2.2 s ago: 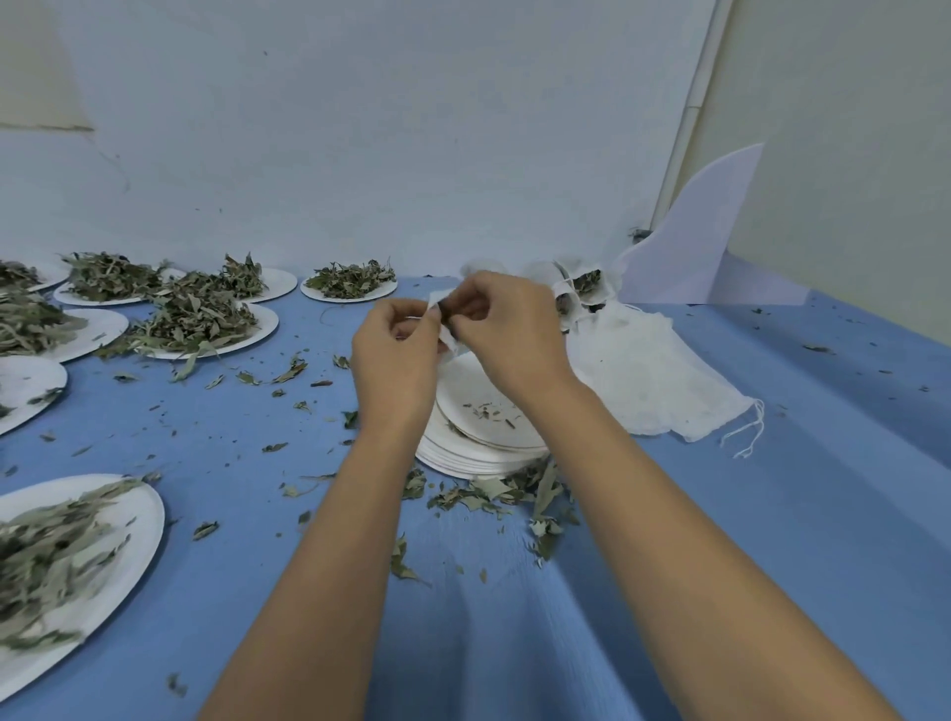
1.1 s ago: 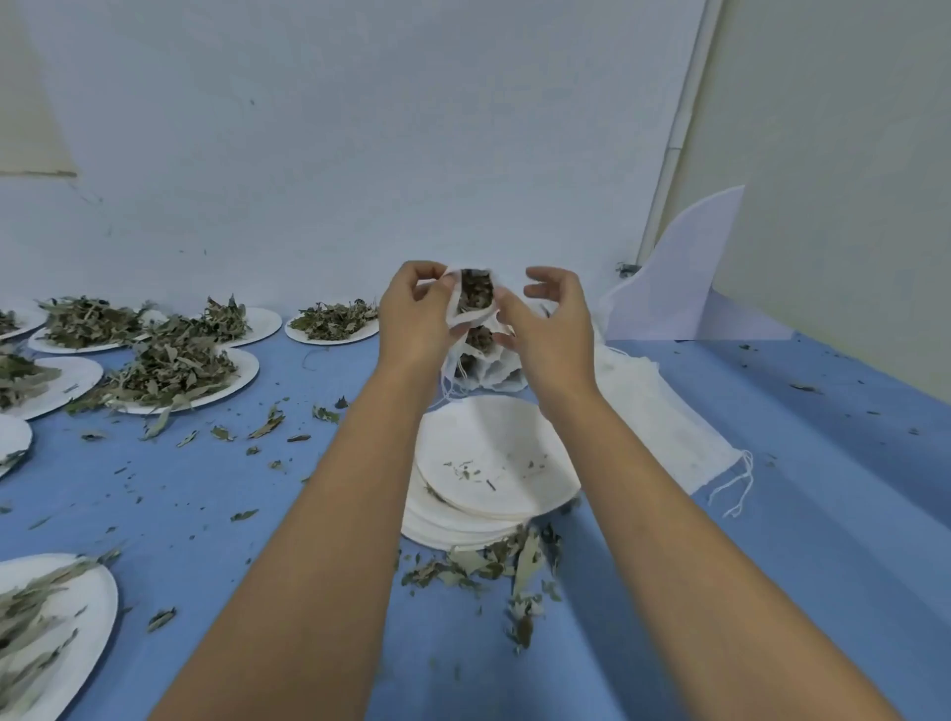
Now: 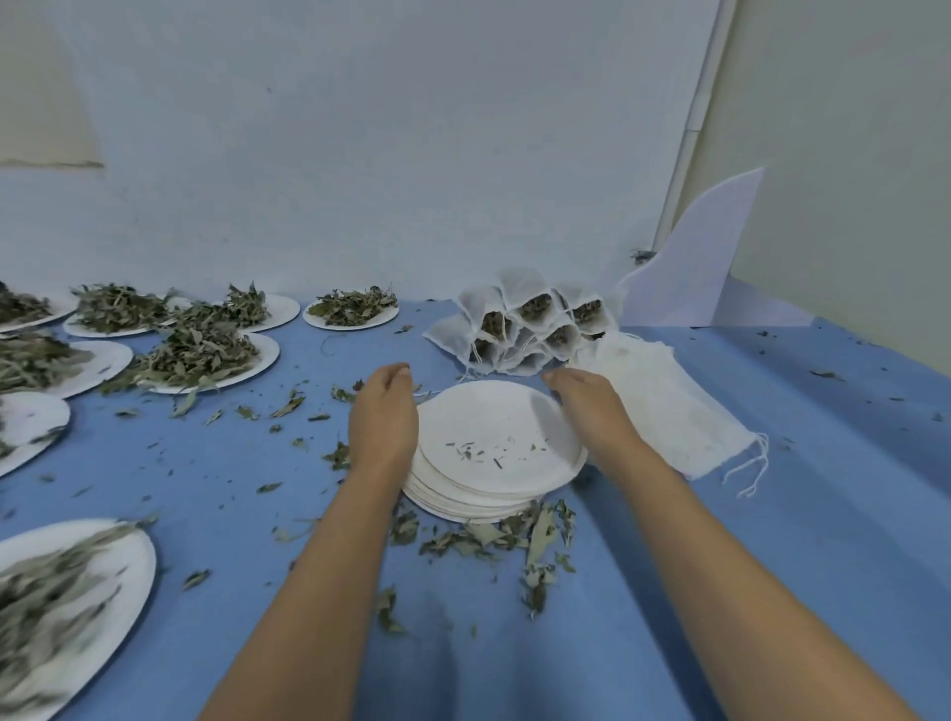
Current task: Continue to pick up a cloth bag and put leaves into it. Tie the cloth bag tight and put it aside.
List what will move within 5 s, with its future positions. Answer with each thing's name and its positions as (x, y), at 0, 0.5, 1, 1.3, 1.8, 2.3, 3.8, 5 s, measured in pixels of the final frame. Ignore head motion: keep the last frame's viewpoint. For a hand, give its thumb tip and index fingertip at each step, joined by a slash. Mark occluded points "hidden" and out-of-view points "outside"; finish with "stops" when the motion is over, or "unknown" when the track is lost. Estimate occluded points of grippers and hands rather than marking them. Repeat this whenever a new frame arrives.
empty white paper plate: (495, 437) (467, 439) (467, 439) (467, 439) (467, 439) (467, 439) hidden hidden
white paper plate for leaves: (212, 366) (212, 366) (207, 362) (232, 358) (317, 345) (411, 352) (457, 438) (457, 438)
bunch of dried leaves: (198, 354) (198, 354) (187, 346) (214, 349) (299, 327) (395, 327) (508, 416) (456, 435)
left hand: (397, 366)/(402, 356) (323, 370)/(325, 359) (230, 368)/(242, 368) (246, 379)/(250, 375) (310, 381)/(325, 363) (317, 400)/(350, 397) (514, 423)/(515, 371) (543, 333)/(551, 334)
right hand: (545, 374)/(551, 402) (493, 348)/(487, 339) (289, 355)/(291, 359) (298, 362)/(303, 367) (365, 346)/(356, 356) (477, 357)/(466, 350) (532, 373)/(510, 425) (616, 418)/(611, 445)

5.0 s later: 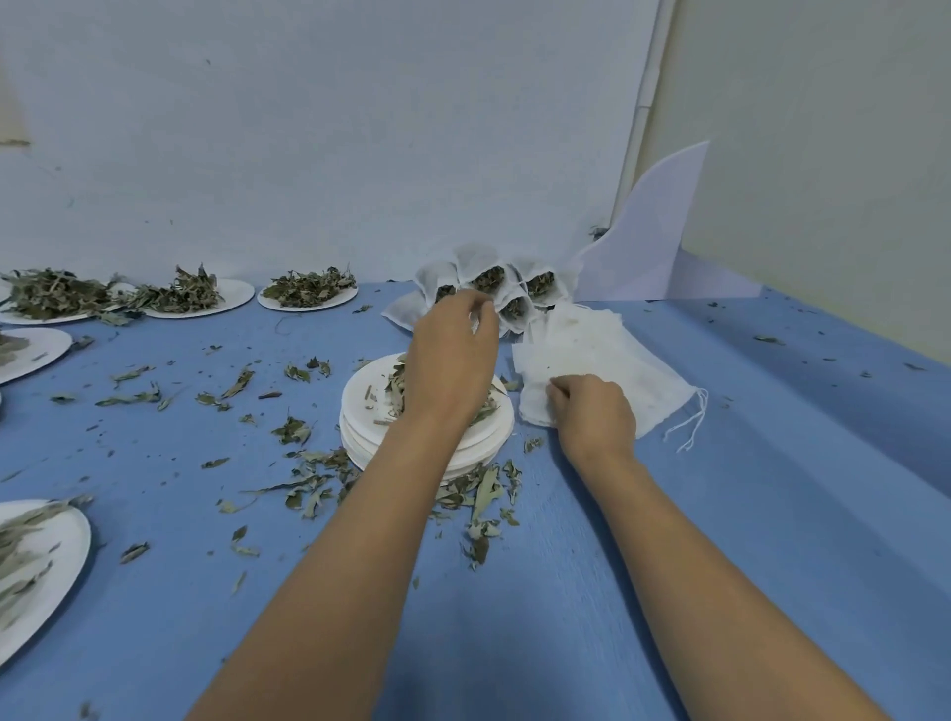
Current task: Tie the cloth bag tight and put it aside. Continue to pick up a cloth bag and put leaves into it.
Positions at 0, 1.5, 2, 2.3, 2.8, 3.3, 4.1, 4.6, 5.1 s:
white cloth drawstring bag: (584, 364) (312, 297) (317, 311) (227, 332) (230, 361) (363, 312) (342, 332) (301, 351) (330, 308)
left hand: (483, 297)/(494, 299) (295, 301)/(294, 304) (259, 297)/(241, 308) (362, 305)/(374, 281) (356, 274)/(356, 278) (362, 305)/(382, 275) (379, 301)/(376, 282) (322, 268)/(334, 269) (335, 280)/(337, 293)
right hand: (565, 384)/(562, 410) (384, 298)/(366, 304) (373, 308)/(372, 306) (370, 323)/(356, 335) (388, 299)/(394, 307) (386, 316)/(394, 347) (378, 306)/(371, 298) (377, 287)/(383, 266) (324, 337)/(318, 293)

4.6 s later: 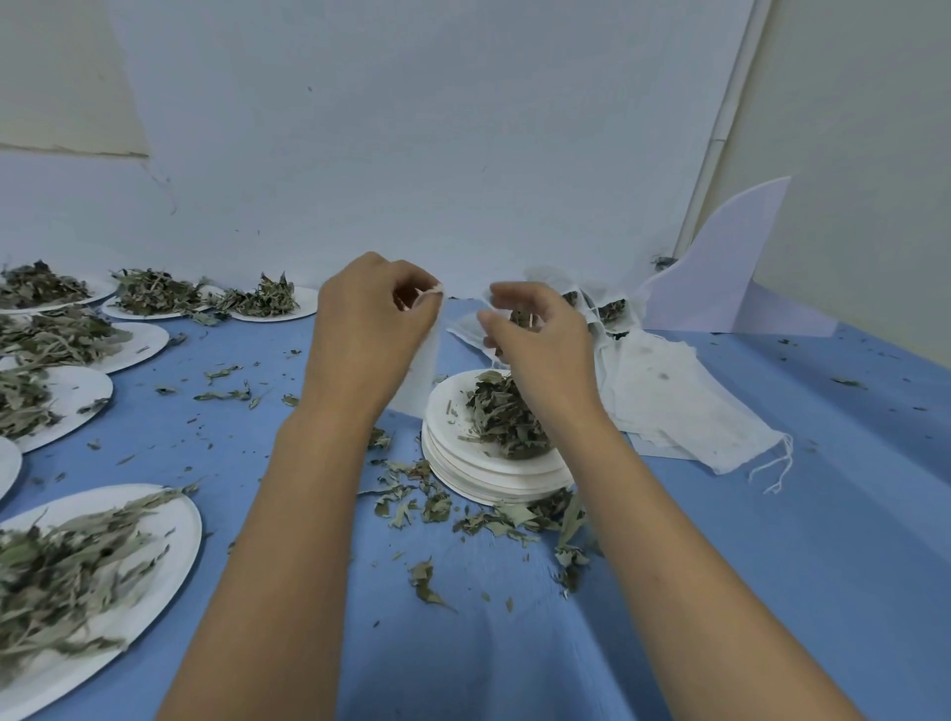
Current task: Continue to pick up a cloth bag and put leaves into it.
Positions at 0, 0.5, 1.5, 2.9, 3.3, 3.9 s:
white cloth drawstring bag: (418, 364) (446, 324) (467, 341) (465, 353) (459, 351) (453, 347)
bunch of dried leaves: (504, 413) (504, 413) (504, 413) (515, 426) (521, 397) (530, 371)
left hand: (432, 285)/(442, 287) (441, 297)/(441, 310) (452, 310)/(455, 302) (448, 344)/(446, 369) (437, 336)/(442, 361) (430, 334)/(446, 348)
right hand: (479, 306)/(484, 286) (427, 351)/(421, 308) (436, 357)/(463, 321) (519, 415)/(496, 394) (530, 378)/(515, 361) (541, 358)/(531, 343)

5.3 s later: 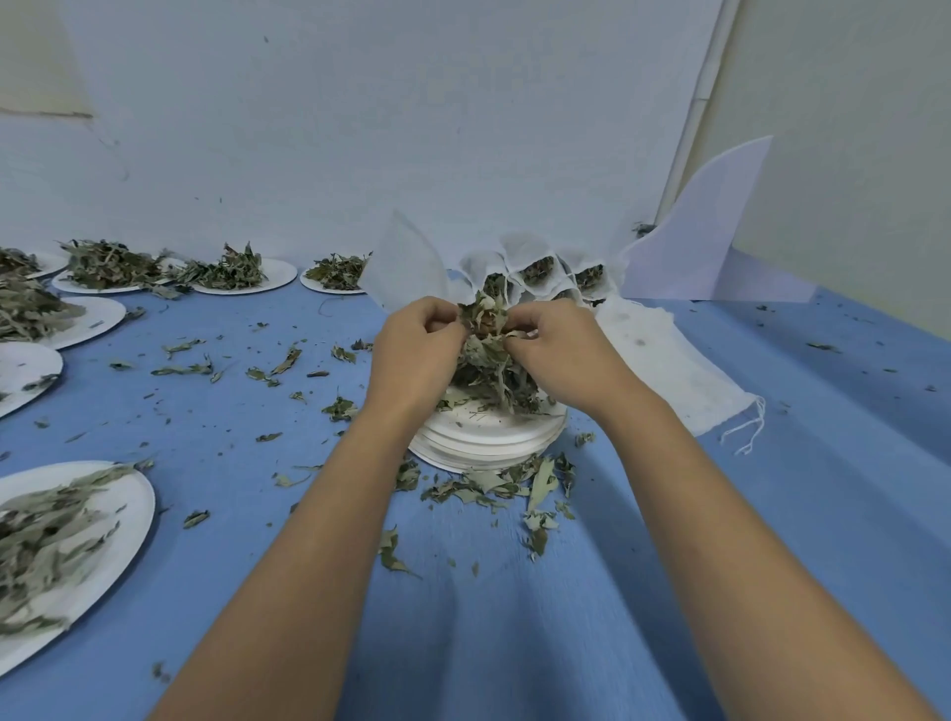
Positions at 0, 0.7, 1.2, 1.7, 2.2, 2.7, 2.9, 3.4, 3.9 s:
white cloth drawstring bag: (406, 271) (381, 299) (393, 289) (382, 287) (396, 265) (400, 270) (406, 272) (412, 268) (466, 284)
bunch of dried leaves: (487, 342) (483, 339) (478, 330) (469, 330) (463, 329) (460, 332) (460, 337) (460, 330) (448, 334)
left hand: (456, 323)/(473, 319) (492, 342)/(468, 307) (490, 342)/(476, 321) (472, 333)/(462, 317) (477, 335)/(469, 315) (480, 343)/(482, 310) (480, 349)/(486, 322) (480, 338)/(483, 316) (436, 326)/(439, 301)
right hand: (507, 335)/(482, 333) (503, 333)/(476, 338) (504, 336)/(483, 310) (518, 330)/(492, 299) (500, 307)/(484, 282) (488, 324)/(481, 310) (486, 324)/(513, 305) (496, 315)/(492, 310) (474, 345)/(481, 354)

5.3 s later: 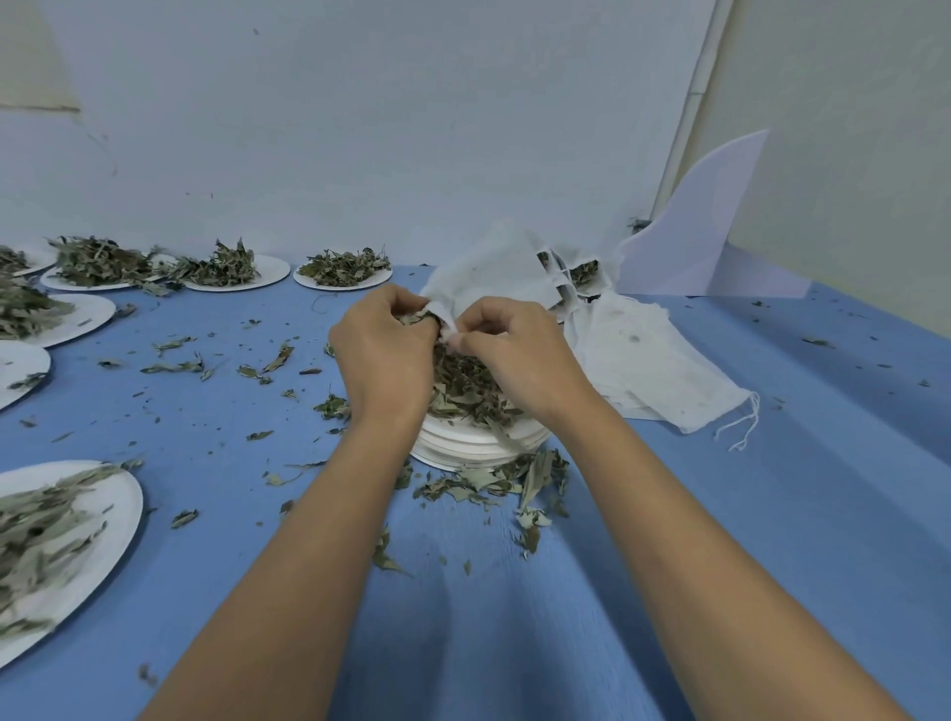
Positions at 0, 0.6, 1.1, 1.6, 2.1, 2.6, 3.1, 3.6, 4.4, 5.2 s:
white cloth drawstring bag: (489, 275) (480, 270) (458, 289) (460, 286) (450, 294) (418, 282) (413, 283) (408, 278) (424, 283) (436, 281)
bunch of dried leaves: (431, 323) (474, 307) (464, 305) (461, 296) (451, 300) (418, 277) (413, 277) (409, 276) hidden hidden
bunch of dried leaves: (473, 388) (473, 388) (473, 388) (473, 388) (473, 388) (473, 388) (445, 377) (453, 370) (486, 321) (498, 338)
left hand: (423, 314)/(429, 305) (458, 289)/(475, 274) (456, 297)/(445, 282) (454, 290)/(432, 278) (440, 290)/(422, 294) (394, 282)/(393, 284) (388, 283)/(386, 284) (390, 283)/(393, 283) (444, 294)/(448, 296) (516, 367)/(497, 315)
right hand: (447, 339)/(455, 348) (489, 296)/(488, 304) (475, 301)/(475, 306) (477, 290)/(475, 296) (481, 299)/(481, 303) (456, 357)/(460, 320) (456, 382)/(448, 360) (480, 367)/(465, 353) (499, 330)/(497, 320) (514, 337)/(500, 334)

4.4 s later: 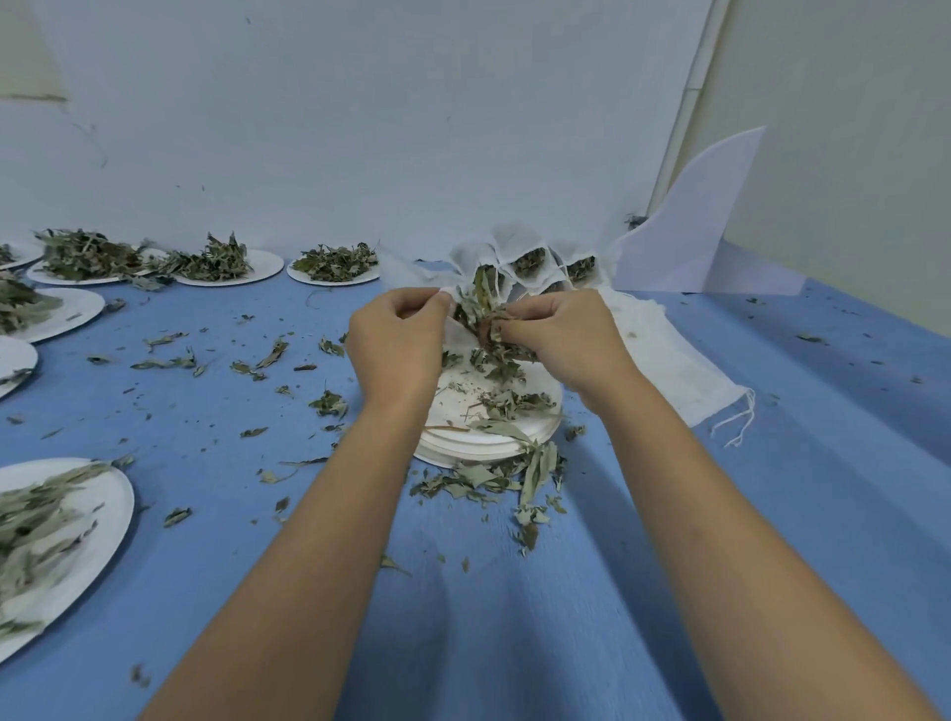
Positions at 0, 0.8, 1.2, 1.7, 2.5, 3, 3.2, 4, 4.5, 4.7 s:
white cloth drawstring bag: (421, 278) (433, 276) (422, 267) (422, 272) (445, 296) (452, 302) (454, 299) (473, 302) (449, 302) (453, 304)
bunch of dried leaves: (486, 317) (492, 333) (478, 334) (475, 340) (476, 332) (445, 335) (444, 331) (470, 348) (459, 343) (447, 344)
left hand: (441, 289)/(445, 292) (513, 363)/(495, 311) (483, 352)/(484, 312) (466, 350)/(468, 326) (470, 347)/(457, 331) (417, 341)/(424, 318) (435, 326)/(432, 308) (478, 330)/(457, 321) (447, 336)/(432, 319) (426, 332)/(418, 321)
right hand: (496, 326)/(494, 315) (511, 333)/(497, 329) (489, 338)/(485, 314) (495, 349)/(489, 304) (489, 319)/(482, 316) (466, 339)/(465, 340) (445, 313)/(465, 333) (476, 337)/(496, 324) (467, 343)/(465, 323) (454, 350)/(456, 331)

